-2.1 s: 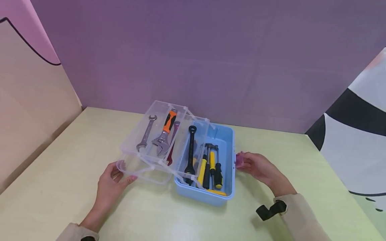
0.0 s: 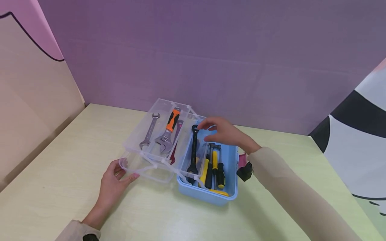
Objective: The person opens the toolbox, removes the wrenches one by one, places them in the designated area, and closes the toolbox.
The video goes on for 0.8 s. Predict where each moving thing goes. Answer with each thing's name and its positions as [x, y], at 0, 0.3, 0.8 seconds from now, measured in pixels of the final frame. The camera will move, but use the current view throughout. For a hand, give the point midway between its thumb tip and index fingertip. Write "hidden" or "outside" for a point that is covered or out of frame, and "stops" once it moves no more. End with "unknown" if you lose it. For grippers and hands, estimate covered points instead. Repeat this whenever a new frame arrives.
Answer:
right hand: [207, 134] [202, 140] [200, 146]

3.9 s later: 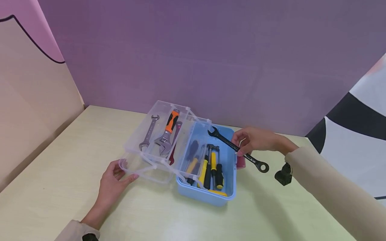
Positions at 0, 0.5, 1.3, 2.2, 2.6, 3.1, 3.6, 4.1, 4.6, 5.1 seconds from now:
black combination wrench: [238, 149] [257, 159] [263, 172] [252, 179] [252, 180] stops
right hand: [241, 150] [259, 158] [265, 168] [254, 174] [253, 176] [254, 178] [255, 179] [257, 170] [255, 160] [248, 147]

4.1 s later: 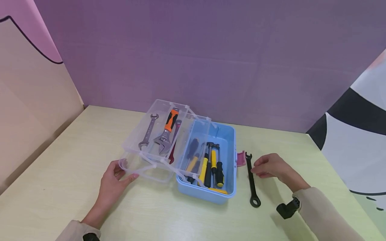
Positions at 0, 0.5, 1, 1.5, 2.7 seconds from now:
right hand: [258, 168] [255, 158] [249, 145] [237, 142] [202, 139]

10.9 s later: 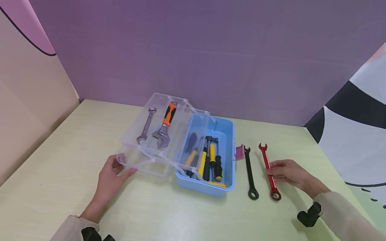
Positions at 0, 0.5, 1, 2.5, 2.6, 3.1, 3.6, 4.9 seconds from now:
right hand: [270, 168] [268, 168] [266, 169] [268, 173] [268, 173] [269, 170] [267, 164] [248, 134]

